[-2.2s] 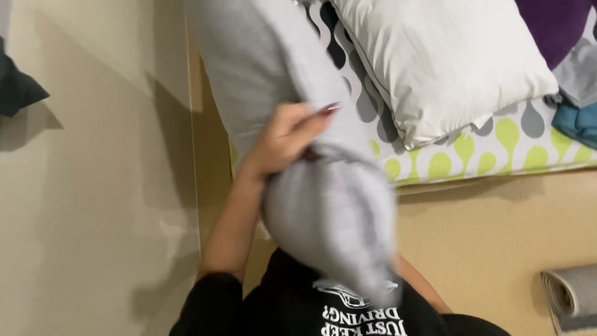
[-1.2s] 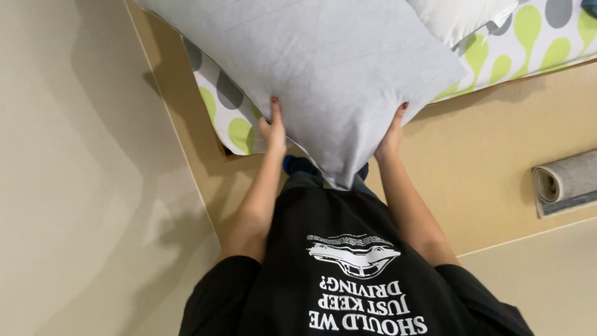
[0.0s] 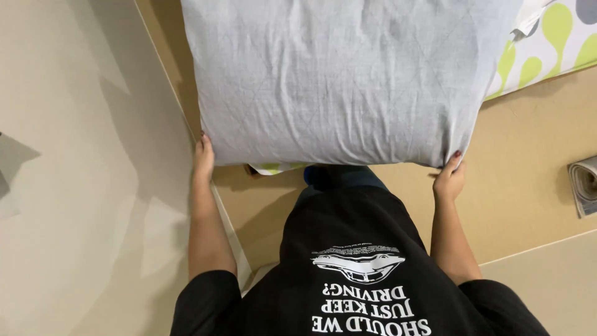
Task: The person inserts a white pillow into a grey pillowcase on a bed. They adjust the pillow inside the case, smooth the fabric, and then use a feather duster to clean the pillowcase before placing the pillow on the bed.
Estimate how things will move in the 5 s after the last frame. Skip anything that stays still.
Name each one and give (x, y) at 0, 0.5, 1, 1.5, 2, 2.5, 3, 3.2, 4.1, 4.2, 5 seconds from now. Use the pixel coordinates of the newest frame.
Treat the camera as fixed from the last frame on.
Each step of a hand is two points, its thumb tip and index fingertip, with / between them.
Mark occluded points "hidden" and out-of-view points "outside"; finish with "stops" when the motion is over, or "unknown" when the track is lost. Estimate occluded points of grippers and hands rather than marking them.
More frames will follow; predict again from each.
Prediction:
pillow in grey pillowcase: (343, 73) (346, 95) (346, 71) (331, 62) stops
grey feather duster: hidden outside outside outside outside outside outside outside (581, 71) (490, 60) (504, 86)
left hand: (205, 135)/(202, 137) (201, 169)/(205, 169) (191, 38)/(191, 51) (165, 15)/(143, 3) (255, 37)/(245, 18) (246, 31)/(234, 8) (299, 69)/(290, 36) (273, 102)/(244, 89) (228, 137)/(210, 138) (227, 136)/(210, 138) (222, 156)/(214, 154)
right hand: (458, 151)/(451, 160) (509, 152)/(492, 165) outside unknown

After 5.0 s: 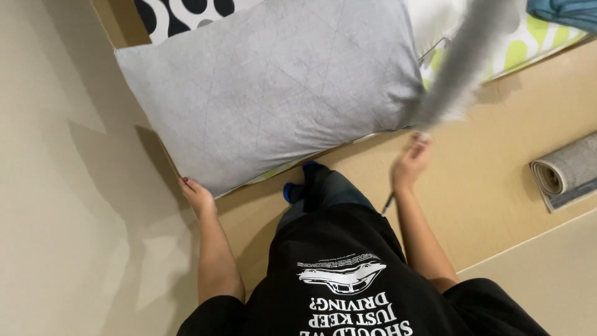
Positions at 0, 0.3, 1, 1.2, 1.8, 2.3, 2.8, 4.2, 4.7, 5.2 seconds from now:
pillow in grey pillowcase: (275, 89) (275, 89) (275, 89) (275, 89) (275, 89) (288, 83) (300, 67) (280, 107) (287, 83) (301, 76)
grey feather duster: (448, 93) (239, 180) (245, 240) (232, 221) (478, 27) (456, 1) (523, 22) (456, 51) outside outside
left hand: (188, 179)/(180, 178) (227, 228)/(230, 229) (241, 247)/(247, 232) (250, 256)/(256, 241) (212, 162)/(175, 164) (309, 157)/(308, 122) (235, 82)/(257, 69) (184, 176)/(178, 180) (315, 51)/(306, 31) outside/(360, 8)
right hand: (416, 142)/(414, 138) (282, 191)/(289, 188) (274, 221)/(278, 219) (273, 200)/(277, 199) (444, 56)/(446, 72) (414, 57)/(419, 66) (491, 75)/(482, 82) (446, 104)/(438, 105) (455, 3)/outside (395, 68)/(414, 56)

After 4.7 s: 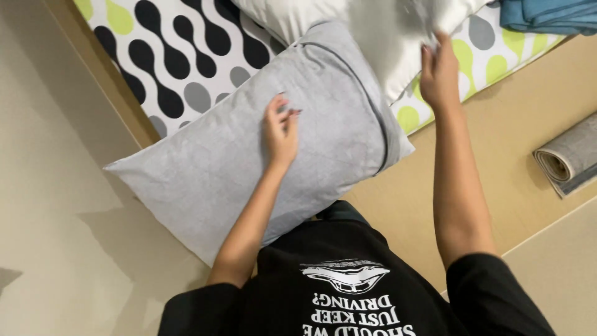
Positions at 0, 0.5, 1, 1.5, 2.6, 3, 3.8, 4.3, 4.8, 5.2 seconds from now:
pillow in grey pillowcase: (271, 149) (285, 132) (280, 139) (263, 148) (249, 180) (231, 193) (253, 154) (258, 155) (259, 160) (255, 187)
grey feather duster: (420, 14) outside stops
left hand: (293, 116)/(281, 98) (338, 37)/(333, 55) (291, 60)/(295, 54) (270, 88)/(278, 82) (272, 83)/(258, 71) (270, 102)/(280, 68) (135, 113)/(89, 98) (176, 227)/(185, 227) (183, 229)/(193, 234) (172, 254)/(176, 262)
right hand: (423, 53)/(435, 37) (375, 116)/(391, 102) (368, 159)/(371, 150) (379, 74)/(379, 63) (286, 158)/(293, 122) (287, 164)/(292, 139) (381, 161)/(381, 157) (384, 141)/(403, 132) (346, 154)/(376, 141) (313, 149)/(328, 114)

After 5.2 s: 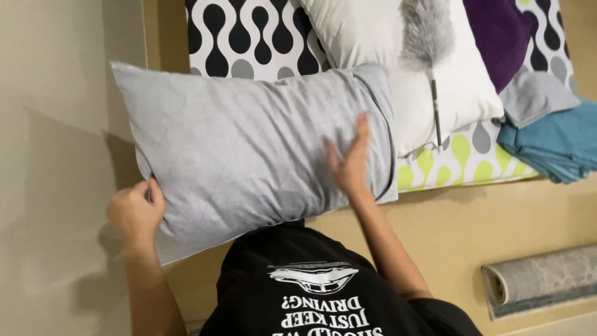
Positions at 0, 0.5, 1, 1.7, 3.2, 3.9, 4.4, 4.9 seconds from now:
pillow in grey pillowcase: (266, 154) (279, 121) (202, 149) (113, 76) (200, 53) outside outside outside
left hand: (152, 181)/(149, 191) (196, 102)/(193, 115) (72, 105)/(101, 101) (99, 204)/(133, 190) outside/(119, 16) outside outside outside
right hand: (328, 147)/(357, 122) (259, 217)/(279, 194) (244, 183)/(235, 155) outside (262, 129)/(263, 138) outside outside outside

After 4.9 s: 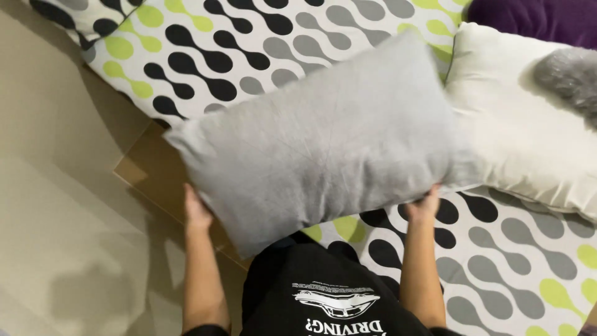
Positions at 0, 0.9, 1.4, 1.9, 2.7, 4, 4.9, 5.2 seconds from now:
pillow in grey pillowcase: (326, 147) (316, 143) (314, 137) (311, 138) (321, 145) (329, 154) (272, 152) (233, 135)
left hand: (184, 182)/(199, 182) (193, 142)/(204, 149) (193, 130)/(206, 141) unknown
right hand: (441, 183)/(425, 173) (363, 181)/(349, 181) (358, 179)/(346, 177) (369, 167)/(362, 163) (369, 183)/(360, 181) (411, 168)/(396, 169) (368, 184)/(356, 172) (325, 186)/(319, 174)

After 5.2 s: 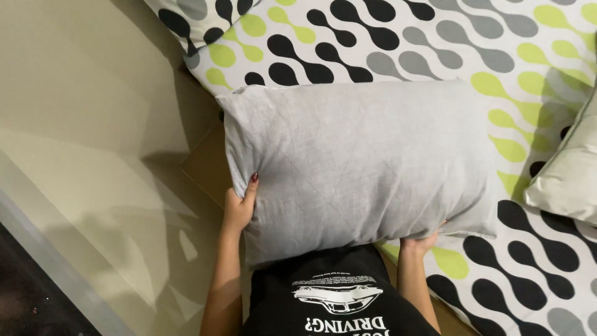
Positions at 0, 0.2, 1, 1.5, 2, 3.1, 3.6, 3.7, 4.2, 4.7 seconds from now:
pillow in grey pillowcase: (359, 166) (337, 157) outside outside outside outside (298, 12) (297, 12) (294, 19) (289, 25)
left hand: (255, 181)/(256, 193) (229, 161)/(231, 176) (168, 82)/(178, 93) (203, 89)/(215, 109) (201, 88)/(207, 93) (218, 83)/(230, 94) (224, 85)/(238, 100) (221, 86)/(237, 100) (220, 96)/(234, 108) (176, 76)/(187, 85)
right hand: (446, 226)/(432, 210) (435, 210)/(422, 195) outside (313, 8)/(305, 34) (322, 23)/(312, 35) (350, 26)/(345, 37) (345, 55)/(335, 70) (343, 56)/(332, 69) (335, 78)/(325, 87) (274, 143)/(269, 135)

